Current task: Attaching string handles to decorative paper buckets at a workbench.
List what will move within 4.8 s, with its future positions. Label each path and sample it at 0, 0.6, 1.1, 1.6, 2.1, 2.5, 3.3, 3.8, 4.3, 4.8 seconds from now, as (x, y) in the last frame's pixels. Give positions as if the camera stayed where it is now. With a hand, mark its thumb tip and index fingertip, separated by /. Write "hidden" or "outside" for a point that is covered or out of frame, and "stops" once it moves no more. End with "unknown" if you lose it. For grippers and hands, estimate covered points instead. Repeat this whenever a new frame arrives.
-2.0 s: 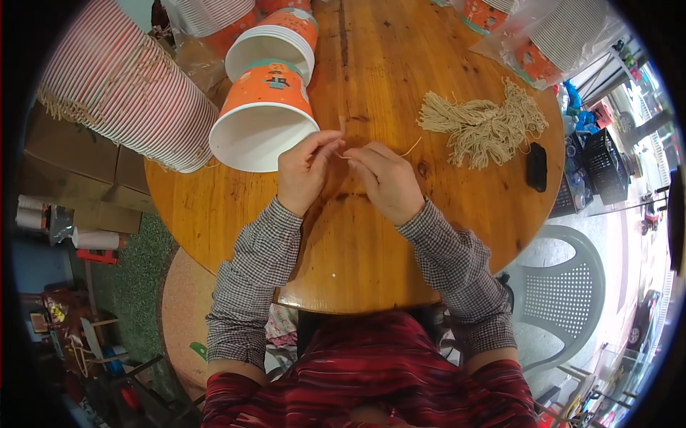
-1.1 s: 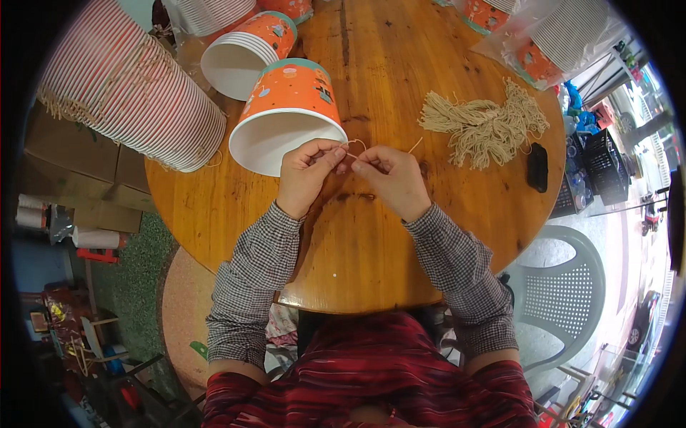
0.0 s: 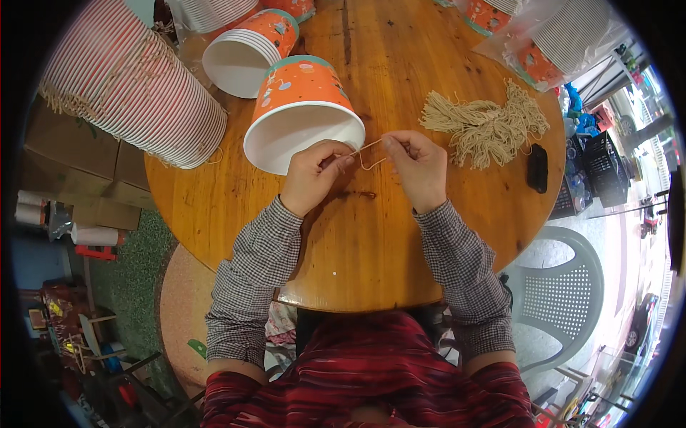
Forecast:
piece of tan twine: (368, 163) (366, 161) (366, 160) (364, 162) (363, 167) (363, 170) (364, 179) (366, 175) (365, 174) (369, 169)
left hand: (351, 159)/(350, 153) (358, 160)/(364, 158) (357, 162)/(363, 162) (355, 161)/(354, 161) (351, 168)/(355, 165) (353, 167)/(361, 168) (349, 161)/(357, 161) (347, 166)/(350, 166) (350, 175)/(352, 173) (353, 172)/(358, 168)
right hand: (389, 142)/(386, 140) (372, 172)/(371, 166) (370, 164)/(369, 161) (369, 173)/(371, 168) (372, 170)/(371, 164) (370, 168)/(367, 161) (370, 165)/(370, 169) (375, 162)/(375, 165) (373, 165)/(374, 169) (378, 161)/(379, 167)

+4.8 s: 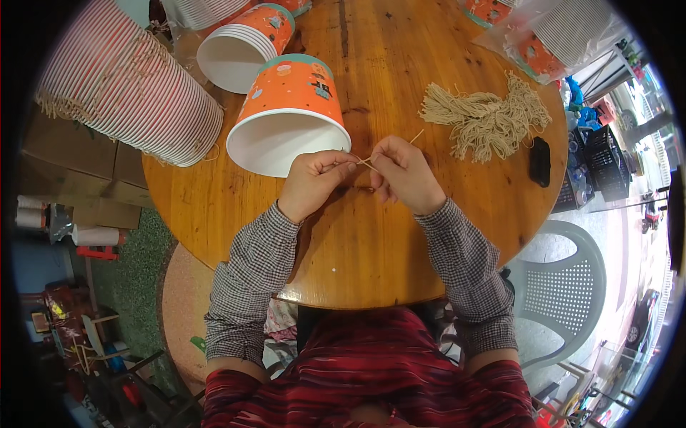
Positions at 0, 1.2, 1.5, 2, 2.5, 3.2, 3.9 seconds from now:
orange paper bucket: (288, 117) (288, 117) (293, 117) (291, 117) (292, 117) (315, 113) (336, 159)
piece of tan twine: (367, 163) (364, 163) (367, 164) (366, 167) (368, 164) (384, 167) (436, 157)
left hand: (350, 166)/(356, 162) (351, 169)/(358, 166) (353, 171)/(358, 168) (354, 172)/(359, 170) (355, 172)/(361, 168) (274, 118)/(275, 82) (347, 144)/(356, 111)
right hand: (375, 155)/(376, 160) (368, 150)/(374, 173) (369, 146)/(376, 174) (366, 153)/(373, 177) (374, 148)/(383, 162) (394, 164)/(391, 166) (443, 142)/(441, 157)

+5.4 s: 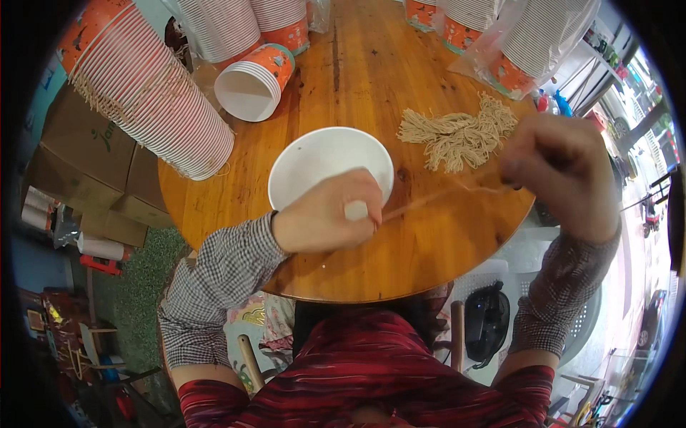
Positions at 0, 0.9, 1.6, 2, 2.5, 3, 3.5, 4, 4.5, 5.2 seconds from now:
orange paper bucket: (331, 174) (350, 178) (339, 155) (339, 155) (339, 155) (339, 155) (341, 162) (335, 176) stops
piece of tan twine: (452, 188) (412, 246) (379, 179) (377, 176) (366, 181) (364, 182) (382, 129) (353, 172) (399, 160) (382, 154)
left hand: (370, 227)/(371, 221) (306, 221)/(312, 218) (383, 240)/(399, 247) (390, 249)/(399, 261) (375, 258)/(372, 252) (382, 237)/(376, 247) (332, 206)/(336, 196) (375, 228)/(376, 195) (361, 216)/(370, 190) (364, 215)/(370, 192)
right hand: (506, 149)/(525, 169) (496, 270)/(496, 268) (432, 188)/(423, 191) (430, 207)/(419, 206) (386, 255)/(382, 250) (395, 247)/(395, 246) (494, 118)/(488, 117) (406, 201)/(400, 197) (464, 198)/(466, 193) (387, 223)/(388, 216)

